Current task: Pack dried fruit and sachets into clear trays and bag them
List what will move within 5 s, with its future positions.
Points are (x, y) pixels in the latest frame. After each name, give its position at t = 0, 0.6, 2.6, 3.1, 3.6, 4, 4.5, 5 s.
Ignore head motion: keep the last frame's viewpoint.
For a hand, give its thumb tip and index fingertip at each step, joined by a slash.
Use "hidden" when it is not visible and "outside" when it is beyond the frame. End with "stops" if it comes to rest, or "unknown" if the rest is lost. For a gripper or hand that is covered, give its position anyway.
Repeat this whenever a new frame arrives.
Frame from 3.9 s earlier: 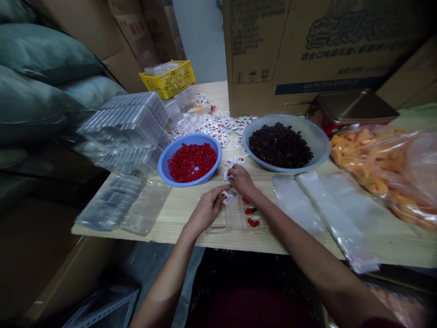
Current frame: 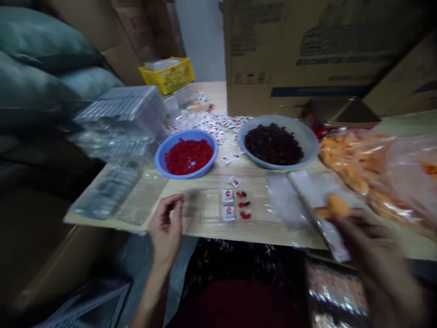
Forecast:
orange dried fruit slice: (335, 207) (210, 196) hidden (209, 204) stops
orange dried fruit slice: hidden hidden hidden (416, 193) (203, 193) (205, 199) (207, 195) (206, 194)
left hand: (179, 206)/(179, 199) (204, 205)/(204, 193) unknown
right hand: (307, 216)/(311, 214) (208, 205)/(213, 203) outside (403, 191)/(411, 193) (215, 196)/(216, 191) (216, 209)/(212, 211) (215, 209)/(209, 208) (215, 208)/(210, 204)

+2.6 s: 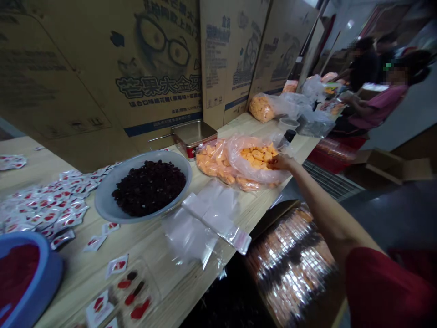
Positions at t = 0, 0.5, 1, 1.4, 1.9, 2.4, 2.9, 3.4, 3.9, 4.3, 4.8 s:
clear compartment tray: (109, 308) (109, 308) (109, 308) (109, 308) (109, 308) (109, 308) (129, 320) (139, 315) (130, 327) outside outside
orange dried fruit slice: hidden (227, 195) outside outside outside outside outside stops
right hand: (268, 161)/(274, 163) (229, 191)/(235, 187) outside outside outside outside outside outside outside outside outside

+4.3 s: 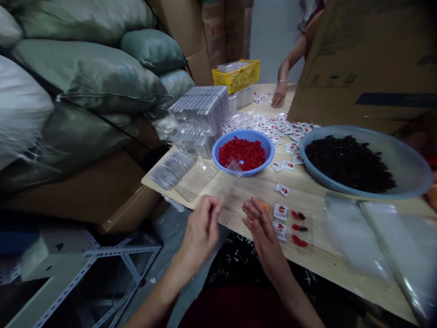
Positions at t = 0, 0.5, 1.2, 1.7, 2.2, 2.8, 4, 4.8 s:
clear plastic lid: (227, 185) (247, 206) (248, 209) (248, 210) (248, 210) (248, 210) (246, 212) (204, 187)
left hand: (219, 208)/(222, 209) (255, 226)/(255, 231) (259, 231)/(257, 236) (260, 236)/(259, 238) (260, 236)/(260, 239) (261, 239)/(261, 240) (259, 236)/(259, 242) (207, 183)/(207, 185)
right hand: (256, 218)/(251, 203) (252, 206)/(234, 200) (252, 209)/(236, 203) (251, 211)/(235, 206) (251, 212)/(235, 206) (252, 213)/(236, 208) (252, 216)/(238, 209) (208, 195)/(211, 191)

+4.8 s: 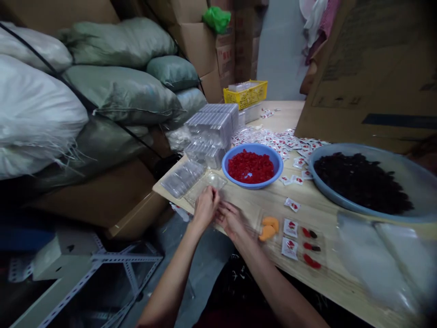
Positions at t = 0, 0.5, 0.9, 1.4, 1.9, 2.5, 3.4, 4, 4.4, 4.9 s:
clear compartment tray: (290, 240) (290, 240) (290, 240) (290, 240) (290, 232) (294, 245) (263, 227) (260, 223) (264, 224) (268, 227)
dark dried fruit piece: (313, 234) (313, 234) (313, 234) (313, 234) (313, 234) (322, 241) (282, 208) (278, 206) (283, 207) (287, 210)
white and red sachet: (291, 228) (291, 228) (291, 228) (291, 228) (291, 228) (297, 232) (262, 212) (259, 212) (263, 212) (266, 215)
white and red sachet: (290, 248) (290, 248) (290, 248) (290, 248) (290, 248) (292, 254) (268, 235) (265, 233) (270, 235) (274, 238)
orange dried fruit slice: (267, 233) (267, 233) (267, 233) (267, 233) (267, 233) (267, 236) (245, 238) (243, 239) (247, 238) (250, 242)
orange dried fruit slice: (271, 223) (271, 223) (271, 223) (271, 223) (271, 223) (271, 224) (245, 220) (243, 220) (246, 221) (250, 224)
clear plastic lid: (214, 197) (232, 255) (254, 249) (299, 246) (291, 231) (296, 244) (264, 226) (261, 223) (265, 223) (270, 227)
clear plastic bag: (369, 260) (369, 260) (369, 260) (369, 260) (369, 260) (369, 260) (369, 260) (369, 260) (364, 243) (364, 244)
right hand: (218, 205)/(220, 202) (250, 236)/(248, 229) (275, 257)/(266, 247) (346, 300)/(329, 267) (317, 266)/(315, 244) (331, 254)/(337, 236) (381, 295)/(376, 291) (381, 285)/(378, 294) (364, 261)/(365, 265) (358, 257)/(371, 270)

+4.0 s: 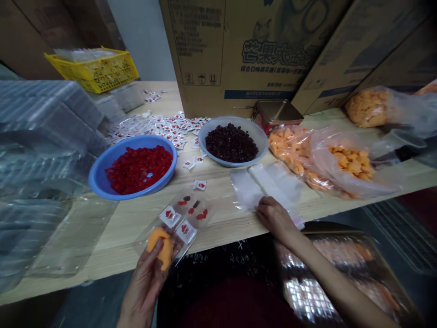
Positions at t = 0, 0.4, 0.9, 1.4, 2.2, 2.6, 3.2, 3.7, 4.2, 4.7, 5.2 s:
clear compartment tray: (175, 227) (179, 225) (184, 225) (220, 209) (233, 219) (244, 215) (244, 206) (246, 208) (258, 192) (253, 200) (315, 211)
dark dried fruit piece: (187, 198) (191, 197) (195, 198) (227, 188) hidden hidden hidden hidden hidden hidden hidden
white and red sachet: (170, 216) (174, 214) (178, 215) (216, 199) (232, 208) (241, 203) (240, 195) (249, 189) (258, 183) (252, 187) hidden
white and red sachet: (186, 231) (190, 229) (194, 230) (228, 214) (241, 226) (252, 220) (251, 210) (259, 203) (267, 194) (263, 198) hidden
orange dried fruit slice: (165, 255) (169, 252) (175, 252) (209, 228) (222, 239) (234, 232) (236, 224) (242, 222) hidden hidden hidden
orange dried fruit slice: (156, 237) (161, 234) (166, 235) (203, 214) (216, 223) (227, 215) (228, 210) (235, 208) (246, 196) (241, 202) hidden
clear plastic lid: (175, 226) (179, 224) (184, 225) (220, 208) (234, 219) (244, 214) (245, 205) (247, 207) (260, 192) (255, 200) (329, 215)
clear plastic bag: (247, 190) (247, 189) (246, 190) (246, 192) (246, 193) (248, 196) (250, 193) (251, 195) (264, 190) (258, 199) (335, 216)
left hand: (165, 244)/(165, 228) (168, 243)/(168, 227) (174, 243)/(173, 227) (213, 215)/(211, 206) (228, 227)/(226, 220) (238, 216)/(234, 211) (238, 209)/(236, 205) (242, 211)/(239, 205) unknown
right hand: (258, 211)/(259, 217) (250, 201)/(251, 203) (246, 201)/(254, 205) (253, 196)/(256, 200) (253, 196)/(254, 200) (255, 201)/(255, 205) (267, 207)/(267, 211) (252, 200)/(249, 200) (250, 207)/(248, 213) (242, 237)/(242, 215) (368, 250)/(361, 226)

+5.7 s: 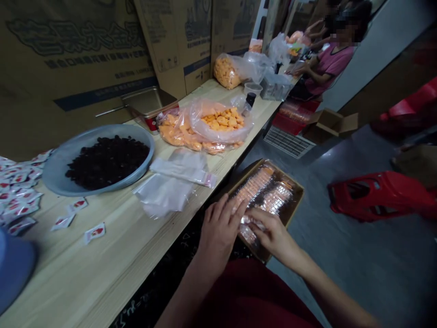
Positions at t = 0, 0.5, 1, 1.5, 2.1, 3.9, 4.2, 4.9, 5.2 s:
clear compartment tray: (240, 219) (215, 212) (234, 210) (248, 206) (239, 209) hidden hidden hidden hidden
clear plastic lid: (240, 219) (215, 212) (234, 210) (248, 206) (239, 209) hidden hidden hidden hidden
clear plastic bag: (240, 219) (215, 212) (234, 210) (248, 206) (239, 209) hidden hidden hidden hidden
left hand: (237, 226)/(243, 202) (201, 219)/(205, 214) (222, 208)/(228, 208) (245, 200)/(248, 204) (233, 213)/(236, 210) unknown
right hand: (252, 222)/(241, 215) (240, 211)/(240, 210) (241, 204)/(244, 203) (245, 200)/(247, 199) (244, 202)/(246, 203) unknown

